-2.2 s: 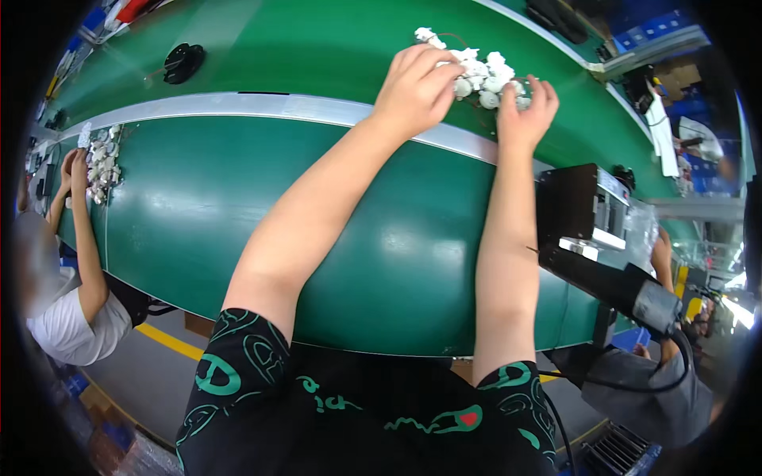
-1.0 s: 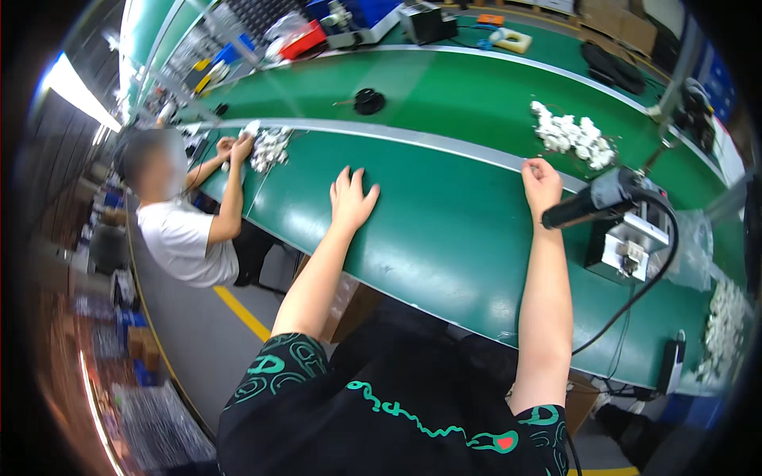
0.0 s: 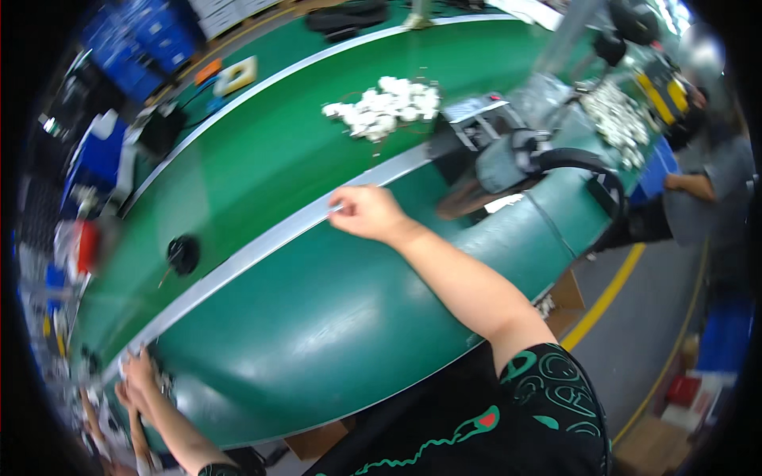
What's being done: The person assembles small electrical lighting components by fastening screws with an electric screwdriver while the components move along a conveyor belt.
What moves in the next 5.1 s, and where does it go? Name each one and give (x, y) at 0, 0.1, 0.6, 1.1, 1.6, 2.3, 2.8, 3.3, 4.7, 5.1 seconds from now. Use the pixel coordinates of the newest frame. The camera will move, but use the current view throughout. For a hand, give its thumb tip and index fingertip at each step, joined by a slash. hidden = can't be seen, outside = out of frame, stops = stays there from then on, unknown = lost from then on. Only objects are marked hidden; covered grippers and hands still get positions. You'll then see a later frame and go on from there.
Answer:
small bunch of white wired components: hidden hidden hidden hidden (180, 322) (294, 294) (308, 294) stops
large pile of white wired components: (155, 375) (155, 375) (155, 375) (155, 375) (155, 375) (155, 375) (155, 375) (160, 365) (204, 331) (288, 299)
left hand: (141, 348)/(125, 347) (150, 337)/(142, 326) (149, 336)/(140, 343) (154, 339)/(151, 348) (189, 314)/(177, 314) (326, 317)/(298, 294) (184, 388)/(172, 399) (145, 377)/(143, 375) (184, 293)/(189, 277) (275, 249)/(283, 228)
right hand: (332, 216)/(335, 205) (341, 213)/(345, 204) (340, 215)/(343, 205) (329, 199)/(335, 191) (358, 176)/(353, 173) (349, 173)/(346, 172) (366, 160)/(359, 159) (391, 159)/(386, 157) (360, 208)/(352, 199) (339, 210)/(335, 195)

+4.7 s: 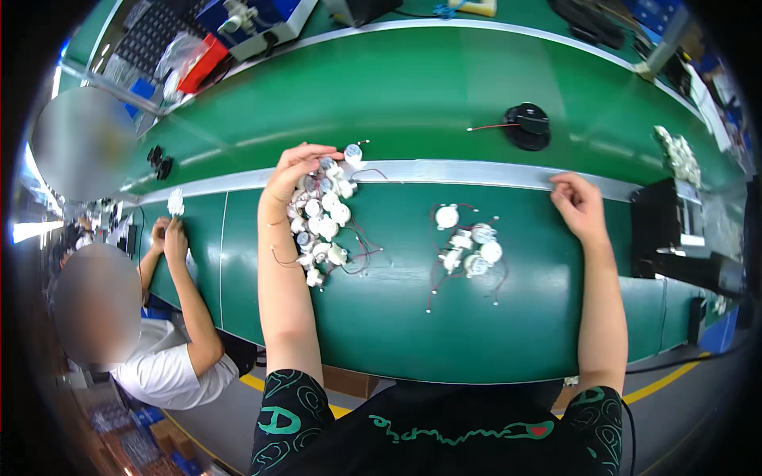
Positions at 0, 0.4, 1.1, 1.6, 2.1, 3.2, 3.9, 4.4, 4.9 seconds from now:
large pile of white wired components: (321, 218) (458, 239) (547, 274) stops
left hand: (321, 166)/(335, 153) (470, 182)/(484, 168) (546, 162)/(548, 168) (543, 165)/(545, 167) (559, 194)/(568, 162) (562, 200)/(562, 186) (562, 175)/(565, 164) (569, 195)/(559, 166) (558, 175)/(554, 155)
right hand: (553, 196)/(553, 184) (541, 186)/(544, 171) (553, 167)/(555, 155) (557, 172)/(548, 156) (568, 163)/(561, 147) (559, 164)/(550, 150) (576, 156)/(557, 150) (581, 153)/(556, 151) (598, 152)/(564, 146)

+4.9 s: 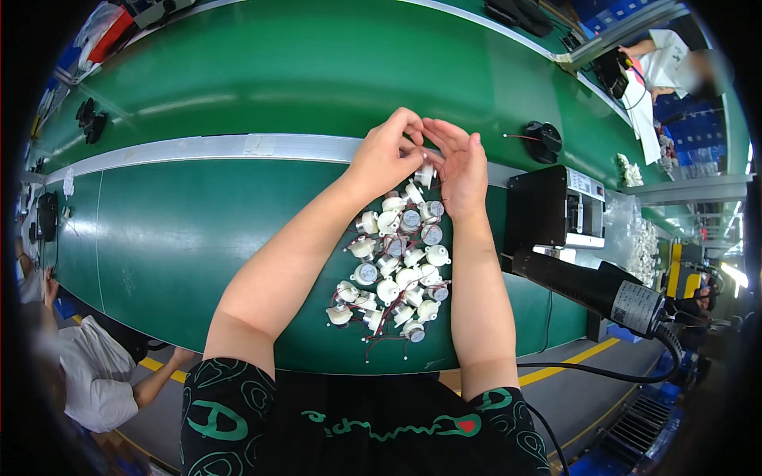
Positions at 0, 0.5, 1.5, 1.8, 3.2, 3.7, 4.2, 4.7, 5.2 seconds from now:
single white motor component with wires: (425, 171) (425, 170) (433, 147) (438, 144) (440, 153) (438, 143) (428, 121) (424, 123) (421, 120)
left hand: (422, 154)/(419, 131) (431, 188)/(432, 169) (423, 134)/(421, 137) (389, 103)/(401, 117) (442, 167)/(442, 144) (441, 158)/(429, 136) (438, 136)/(423, 115) stops
right hand: (476, 131)/(435, 122) (484, 133)/(441, 120) (439, 140)/(437, 125) (445, 136)/(442, 126) (449, 142)/(450, 128) (457, 134)/(448, 124) (446, 141)/(441, 132) (367, 218)/(352, 196) (417, 206)/(428, 164)

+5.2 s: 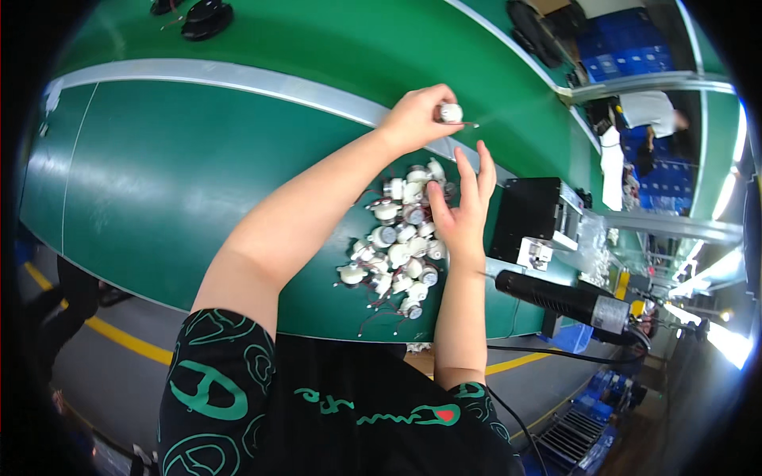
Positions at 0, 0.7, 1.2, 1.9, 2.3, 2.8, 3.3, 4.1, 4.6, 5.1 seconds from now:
single white motor component with wires: (450, 113) (455, 118) (453, 118) (448, 115) (449, 123) (454, 121) (456, 120) (444, 113) (446, 111) (388, 108)
left hand: (460, 129)/(452, 108) (464, 133)/(455, 113) (461, 135)/(452, 114) (454, 134)/(451, 110) (461, 141)/(453, 119) (461, 139)/(453, 117) (462, 137)/(453, 114) (456, 134)/(446, 112) (446, 123)/(439, 102) (401, 120)/(388, 100)
right hand: (434, 187)/(457, 153) (411, 370)/(412, 365) outside/(492, 406) (544, 324)/(566, 305) (512, 364)/(569, 346) (437, 316)/(482, 348) (431, 287)/(466, 353) (504, 268)/(503, 233) (561, 305)/(557, 259) (534, 275)/(560, 219)

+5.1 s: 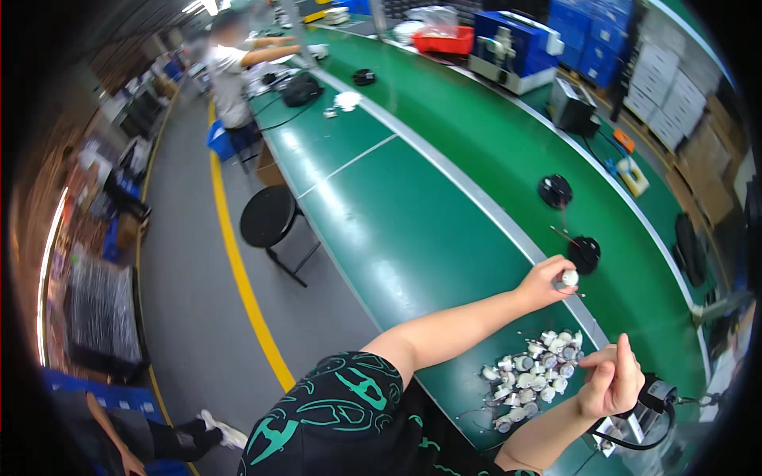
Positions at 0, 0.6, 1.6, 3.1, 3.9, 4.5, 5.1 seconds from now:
large pile of white wired components: (533, 374) (533, 374) (533, 374) (549, 367) (558, 388) (566, 404) (576, 401)
single white motor component with wires: (569, 278) (479, 309) (477, 299) (467, 301) (462, 315) (500, 387) (486, 410)
left hand: (573, 291)/(571, 273) (474, 317)/(485, 304) (473, 301)/(484, 291) (464, 307)/(477, 296) (456, 321)/(469, 311) (487, 392)/(503, 387) (472, 415)/(490, 410)
right hand: (602, 368)/(624, 333) (428, 403)/(429, 383) (461, 341)/(492, 319) (562, 290)/(596, 301) (572, 303)/(590, 304) (567, 314)/(597, 312) (568, 325)/(600, 323)

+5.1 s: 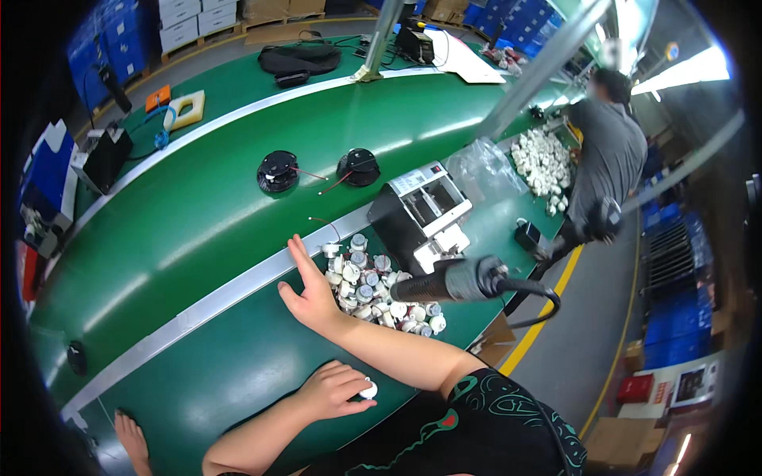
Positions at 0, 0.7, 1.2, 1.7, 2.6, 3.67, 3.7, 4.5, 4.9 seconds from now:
single white motor component with wires: (368, 389) (360, 379) (362, 377) (360, 372) (352, 365) (351, 349) stops
black electric screwdriver: (452, 282) (452, 282) (452, 282) (452, 282) (528, 227) (376, 410) (359, 414) (321, 407) (324, 409)
left hand: (372, 402)/(368, 387) (367, 394)/(363, 374) (369, 392)/(369, 373) (367, 389)/(368, 364) (354, 376)/(355, 361) (350, 363)/(348, 345) (349, 365)/(349, 346) (352, 367)/(346, 352) (354, 369)/(347, 354)
right hand: (286, 284)/(294, 240) (285, 293)/(276, 264) (300, 332)/(283, 324) (426, 317)/(467, 292) (523, 198)/(536, 189) (413, 378)/(421, 307) (398, 379)/(405, 312) (354, 368)/(363, 340) (355, 376)/(372, 346)

